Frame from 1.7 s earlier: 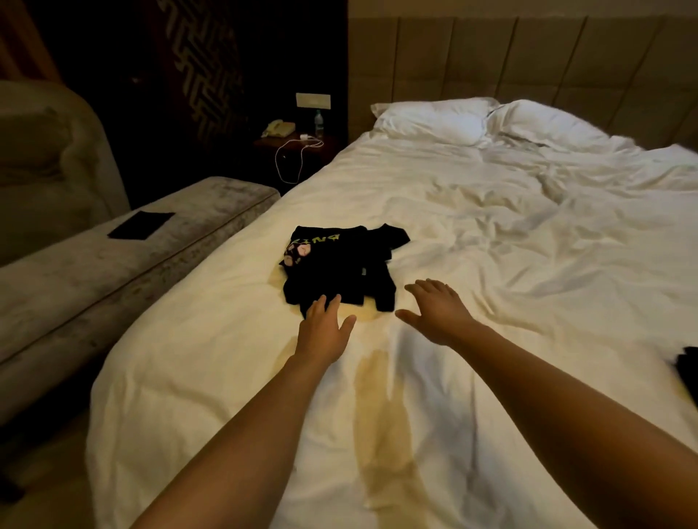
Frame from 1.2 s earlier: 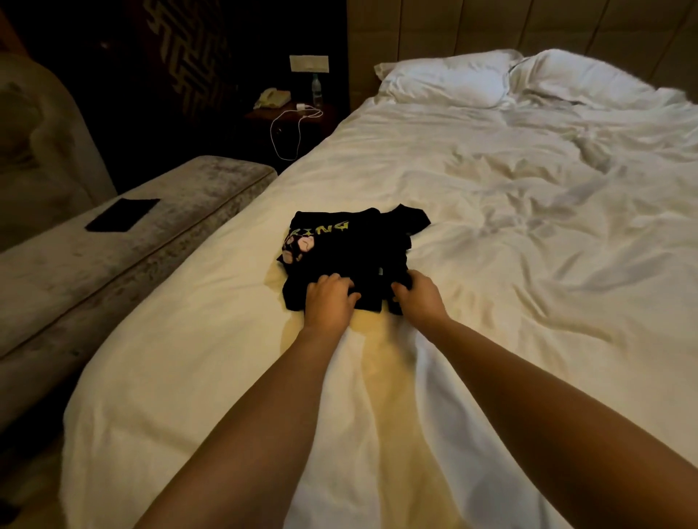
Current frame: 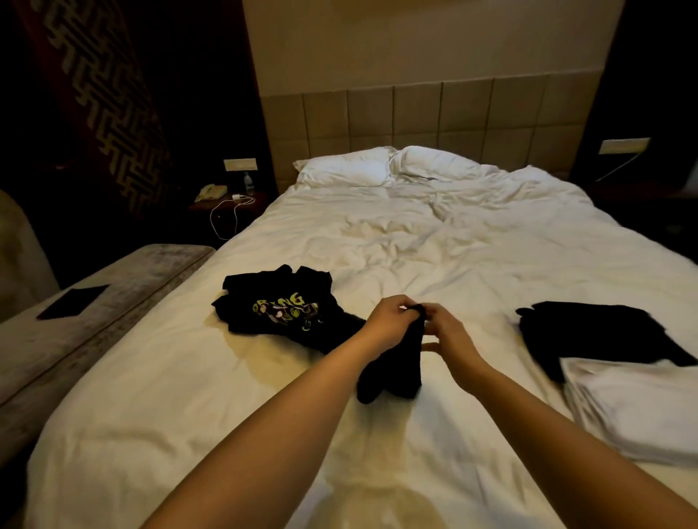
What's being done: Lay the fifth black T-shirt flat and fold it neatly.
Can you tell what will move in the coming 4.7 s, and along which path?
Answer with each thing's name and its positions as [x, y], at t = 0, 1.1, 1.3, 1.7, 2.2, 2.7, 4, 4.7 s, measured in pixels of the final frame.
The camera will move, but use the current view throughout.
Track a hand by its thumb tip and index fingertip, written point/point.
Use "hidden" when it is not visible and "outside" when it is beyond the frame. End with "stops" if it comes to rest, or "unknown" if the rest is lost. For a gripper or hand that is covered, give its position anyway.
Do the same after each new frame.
black T-shirt with tulip print: [333, 327] [361, 388] [359, 390] [371, 405] [365, 406] [376, 402] [429, 386] [431, 372]
left hand: [417, 312]/[421, 316] [320, 370]/[295, 367] [323, 371]/[316, 362] [319, 356]/[318, 365] [327, 360]/[322, 366] [365, 310]/[361, 318] [343, 251]/[339, 265] [340, 271]/[349, 271]
right hand: [428, 321]/[412, 315] [380, 365]/[391, 360] [382, 373]/[386, 375] [371, 341]/[382, 349] [339, 355]/[341, 354] [363, 318]/[379, 331] [514, 270]/[512, 268] [523, 277]/[519, 277]

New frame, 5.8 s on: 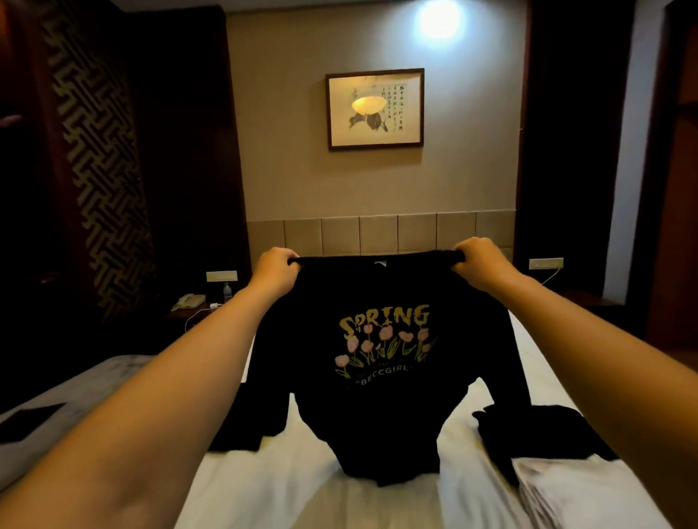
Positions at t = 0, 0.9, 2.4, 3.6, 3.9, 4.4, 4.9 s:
black T-shirt with tulip print: [384, 360] [381, 519] outside outside [371, 521] [373, 494] [373, 495]
left hand: [294, 262]/[302, 264] [299, 375]/[294, 384] [328, 457]/[308, 434] outside outside [344, 508]/[346, 497] outside/[363, 528]
right hand: [454, 264]/[455, 269] [445, 378]/[450, 381] [403, 460]/[406, 435] outside outside [409, 507]/[409, 483] [417, 528]/[412, 522]

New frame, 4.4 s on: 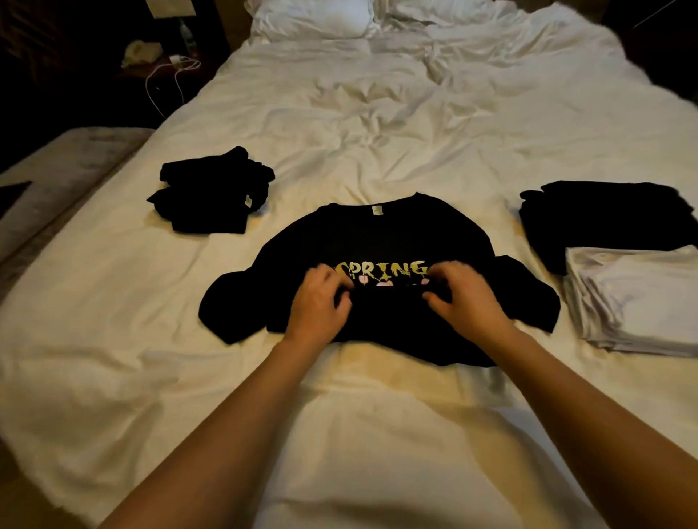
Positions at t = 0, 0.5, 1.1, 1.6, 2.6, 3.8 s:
black T-shirt with tulip print: [382, 281] [382, 283] [382, 304] [383, 305] [377, 365] [377, 381]
left hand: [347, 294]/[348, 283] [370, 320]/[368, 314] [318, 282]/[316, 302] [346, 387]/[340, 349] [293, 439]/[286, 445] [241, 427]/[234, 396]
right hand: [426, 295]/[428, 270] [433, 316]/[428, 311] [440, 329]/[439, 320] [416, 418]/[416, 367] [455, 471]/[474, 489] [311, 461]/[314, 431]

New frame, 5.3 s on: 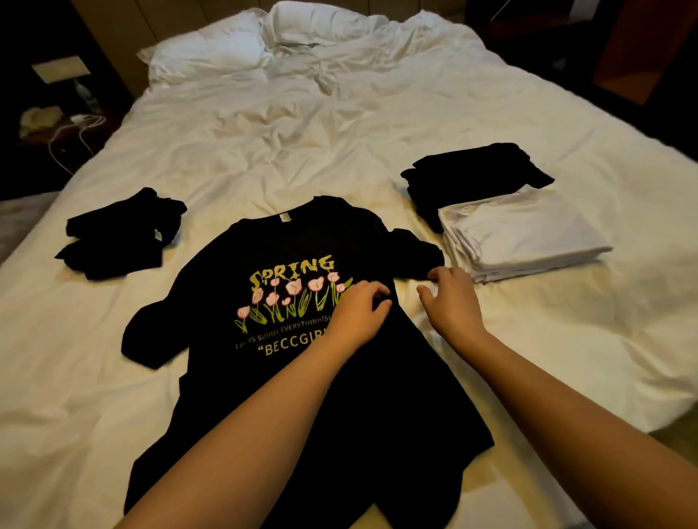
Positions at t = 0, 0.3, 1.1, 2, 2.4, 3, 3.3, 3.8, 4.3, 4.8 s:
black T-shirt with tulip print: [305, 354] [307, 339] [308, 333] [311, 318] [316, 315] [321, 309] [307, 311] [305, 323] [309, 329] [303, 327]
left hand: [389, 299]/[389, 290] [393, 276]/[381, 251] [383, 272]/[386, 266] [420, 209]/[418, 216] [440, 175]/[444, 178] [424, 167]/[432, 169] [367, 171]/[380, 191] [346, 223]/[339, 207] [350, 247]/[338, 228] [239, 284]/[228, 269]
right hand: [422, 285]/[430, 276] [413, 277]/[415, 260] [429, 256]/[431, 262] [425, 241]/[426, 227] [457, 214]/[456, 216] [456, 196]/[454, 204] [383, 203]/[389, 211] [362, 229]/[368, 212] [361, 247]/[375, 223] [260, 276]/[273, 249]

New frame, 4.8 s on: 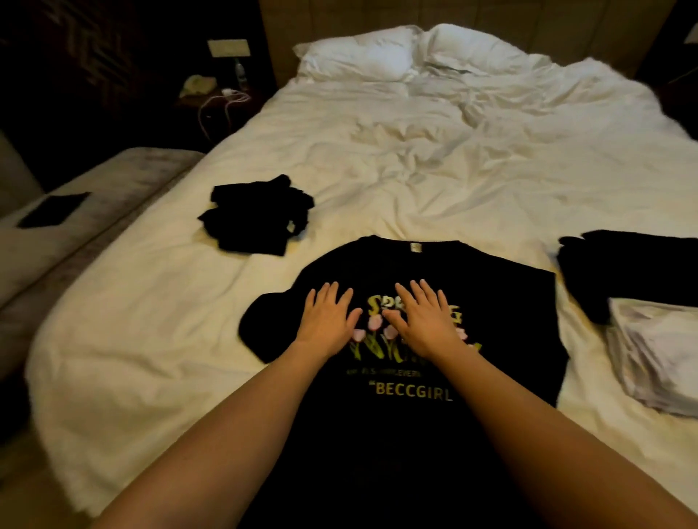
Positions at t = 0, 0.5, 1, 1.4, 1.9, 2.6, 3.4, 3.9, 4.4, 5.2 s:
black T-shirt with tulip print: [412, 376] [411, 378] [387, 373] [391, 373] [389, 367] [385, 366] [414, 367] [415, 370] [413, 373] [418, 411]
left hand: [358, 306]/[348, 284] [259, 307]/[247, 311] [214, 275]/[227, 282] [199, 312]/[206, 299] [208, 294]/[208, 303] [210, 273]/[216, 280] [294, 279]/[287, 301] [305, 289]/[293, 292] [335, 299]/[326, 276] [383, 429]/[373, 391]
right hand: [385, 307]/[400, 281] [294, 331]/[306, 302] [258, 330]/[257, 323] [257, 351]/[254, 333] [224, 350]/[228, 343] [218, 327]/[226, 329] [361, 290]/[360, 298] [375, 281]/[402, 263] [340, 314]/[357, 283] [446, 447]/[452, 400]

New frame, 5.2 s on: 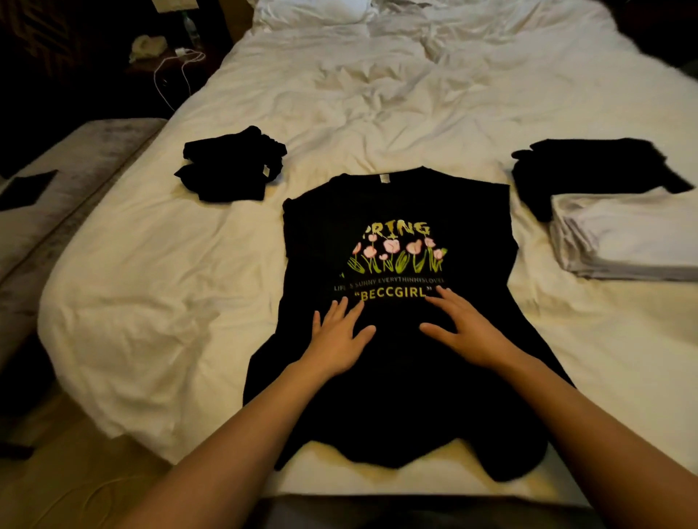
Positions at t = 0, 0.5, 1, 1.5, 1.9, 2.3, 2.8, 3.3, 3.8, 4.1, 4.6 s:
black T-shirt with tulip print: [398, 305] [405, 324] [402, 326] [403, 315] [404, 312] [405, 302] [404, 297] [403, 285] [402, 284] stops
left hand: [371, 324]/[360, 300] [370, 397]/[376, 392] [361, 442]/[363, 431] [361, 380]/[355, 363] [352, 414]/[348, 383] [327, 367]/[338, 361] [322, 369]/[313, 359] [307, 311]/[310, 302] [366, 314]/[350, 315] [360, 303]/[341, 304] [341, 295]/[319, 304]
right hand: [422, 326]/[426, 295] [441, 421]/[447, 389] [479, 434]/[472, 403] [505, 369]/[489, 353] [484, 362]/[471, 363] [491, 353]/[511, 374] [473, 355]/[476, 342] [473, 328]/[484, 314] [524, 304]/[511, 296] [474, 291]/[472, 271] [479, 288]/[488, 291]

